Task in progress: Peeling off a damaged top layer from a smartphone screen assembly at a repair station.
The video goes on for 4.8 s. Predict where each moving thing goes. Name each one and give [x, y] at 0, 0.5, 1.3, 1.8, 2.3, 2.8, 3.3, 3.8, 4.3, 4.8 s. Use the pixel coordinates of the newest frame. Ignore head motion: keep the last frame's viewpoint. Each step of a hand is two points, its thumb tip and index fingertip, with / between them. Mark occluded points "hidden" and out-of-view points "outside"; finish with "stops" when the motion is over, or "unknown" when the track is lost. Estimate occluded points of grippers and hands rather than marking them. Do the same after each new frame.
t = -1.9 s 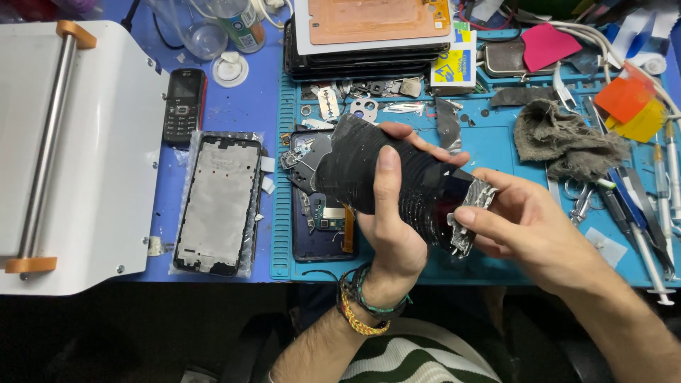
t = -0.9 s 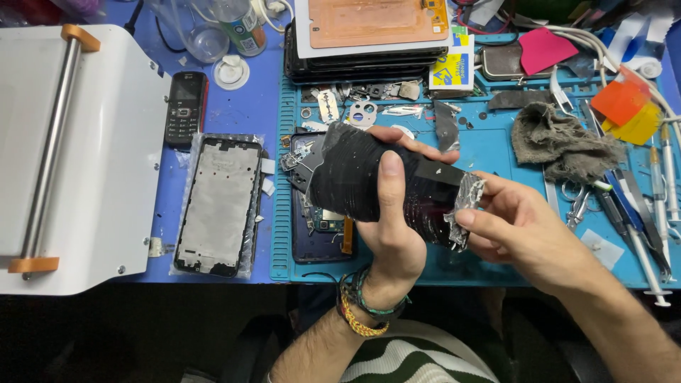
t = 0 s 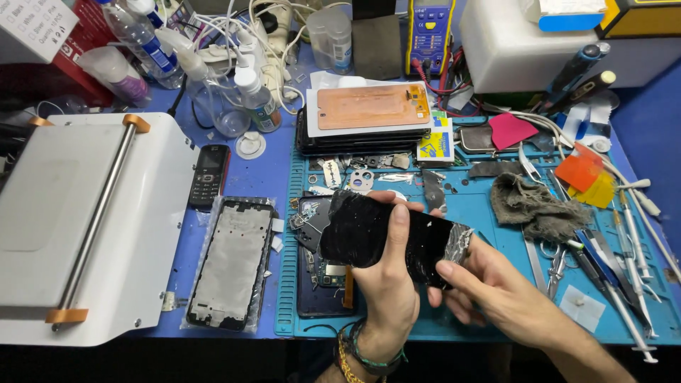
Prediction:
left hand: [403, 212]/[395, 196] [407, 218]/[397, 196] [397, 218]/[391, 194] [387, 218]/[392, 194] [382, 217]/[391, 195] [387, 221]/[395, 199] [391, 218]/[398, 198] [390, 217]/[397, 195] [389, 219]/[396, 194] [384, 215]/[395, 193]
right hand: [443, 267]/[430, 252] [451, 268]/[433, 254] [435, 264]/[433, 255] [442, 275]/[432, 253] [447, 282]/[432, 256] [453, 296]/[437, 267] [452, 297]/[431, 258] [453, 301]/[430, 254] [453, 304]/[431, 259] [454, 294]/[430, 263]

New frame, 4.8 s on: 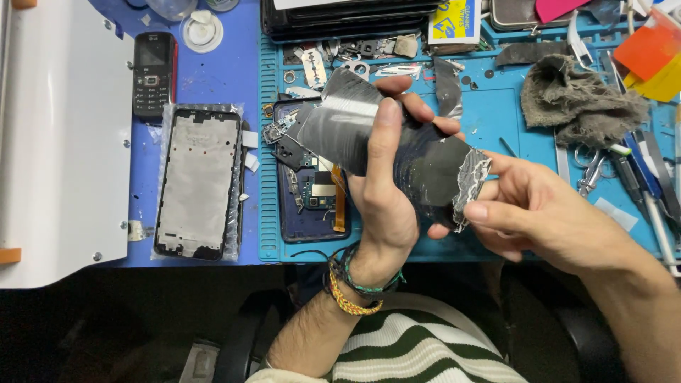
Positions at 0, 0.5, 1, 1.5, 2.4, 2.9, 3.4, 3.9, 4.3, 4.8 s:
black smartphone screen panel: [393, 149] [388, 150] [393, 151] [388, 147] [381, 146] [379, 148] [381, 149] [384, 149] [395, 149] [424, 120]
left hand: [388, 112]/[405, 80] [371, 117]/[402, 80] [374, 113]/[405, 81] [367, 113]/[393, 80] [367, 120]/[392, 82] [357, 123]/[379, 83] [361, 119]/[385, 80] [367, 123]/[394, 83] [361, 110]/[415, 77] [355, 114]/[470, 89]
right hand: [470, 213]/[443, 175] [473, 219]/[441, 158] [462, 219]/[443, 166] [465, 226]/[451, 174] [449, 226]/[442, 155] [459, 225]/[447, 163] [467, 225]/[449, 162] [464, 221]/[453, 153] [467, 223]/[447, 171] [462, 185]/[437, 145]

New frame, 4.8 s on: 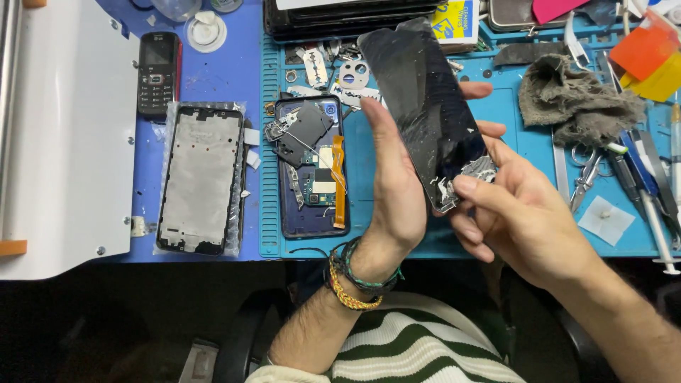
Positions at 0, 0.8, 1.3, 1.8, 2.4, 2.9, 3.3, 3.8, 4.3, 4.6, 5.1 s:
black smartphone screen panel: [428, 117] [443, 119] [441, 125] [440, 126] stops
left hand: [359, 110]/[475, 86] [390, 98]/[484, 126] [385, 98]/[483, 125] [386, 97]/[467, 67] [386, 96]/[470, 70] [385, 95]/[477, 89] [387, 94]/[492, 123] [388, 94]/[475, 67] [388, 94]/[473, 66] [385, 96]/[472, 70] [381, 96]/[470, 73]
right hand: [466, 182]/[441, 142] [440, 214]/[441, 131] [440, 212]/[441, 123] [441, 217]/[437, 132] [452, 214]/[441, 129] [445, 214]/[445, 115] [449, 212]/[437, 150] [443, 221]/[434, 151] [437, 221]/[433, 151] [449, 213]/[437, 133] [437, 214]/[429, 146]

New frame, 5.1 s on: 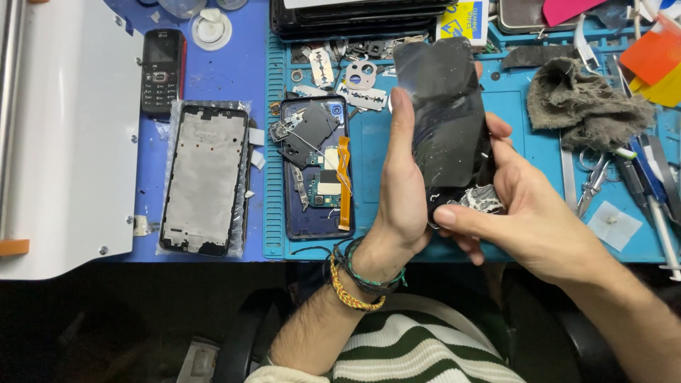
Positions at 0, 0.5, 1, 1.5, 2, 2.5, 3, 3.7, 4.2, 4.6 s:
black smartphone screen panel: [446, 131] [445, 131] [446, 132] [448, 134] [448, 128] [443, 131] [471, 107] [462, 119] [458, 120] [457, 117]
left hand: [389, 96]/[480, 74] [386, 98]/[477, 72] [393, 94]/[476, 69] [394, 94]/[477, 69] [392, 99]/[497, 136] [386, 93]/[474, 59] [406, 90]/[528, 105] [407, 95]/[510, 122] [404, 98]/[507, 127] [402, 95]/[506, 127]
right hand: [444, 217]/[435, 148] [442, 209]/[439, 135] [451, 206]/[440, 158] [459, 208]/[447, 125] [446, 201]/[443, 148] [450, 210]/[438, 139] [456, 188]/[455, 134] [463, 206]/[446, 165] [464, 204]/[449, 173] [456, 205]/[447, 163]

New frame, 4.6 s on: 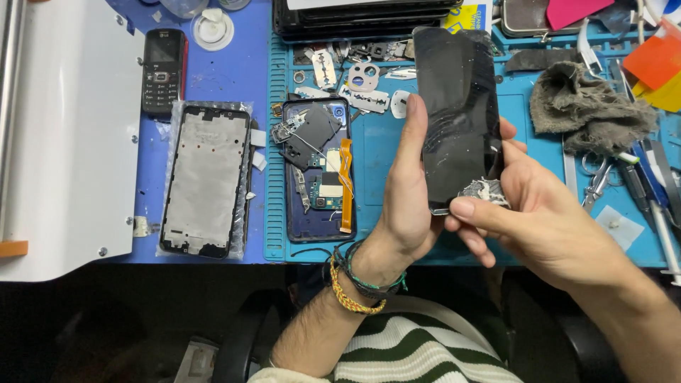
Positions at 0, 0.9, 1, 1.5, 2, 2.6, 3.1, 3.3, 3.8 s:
right hand: [458, 209]/[449, 166] [470, 209]/[451, 161] [468, 198]/[451, 158] [455, 208]/[450, 166] [456, 207]/[449, 172] [476, 198]/[456, 184] [475, 197]/[451, 157] [454, 198]/[444, 162] [441, 217]/[444, 167]

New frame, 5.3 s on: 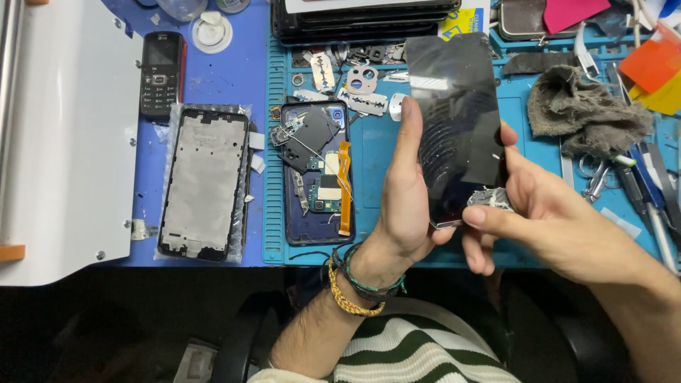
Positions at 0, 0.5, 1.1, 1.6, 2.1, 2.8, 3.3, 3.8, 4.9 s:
black smartphone screen panel: [456, 129] [471, 117] [471, 121] [469, 122] [467, 120] [468, 120] [463, 119] [460, 122] [463, 127]
left hand: [398, 101]/[511, 139] [424, 98]/[523, 131] [420, 98]/[515, 137] [418, 98]/[512, 146] [414, 98]/[510, 144] [416, 99]/[513, 142] [411, 100]/[508, 116] [407, 103]/[492, 115] [404, 98]/[513, 140]
right hand: [470, 214]/[450, 154] [469, 195]/[457, 153] [473, 207]/[453, 165] [476, 207]/[451, 164] [480, 208]/[482, 213] [468, 201]/[456, 179] [466, 188]/[452, 169] [472, 192]/[450, 163] [490, 194]/[452, 157]

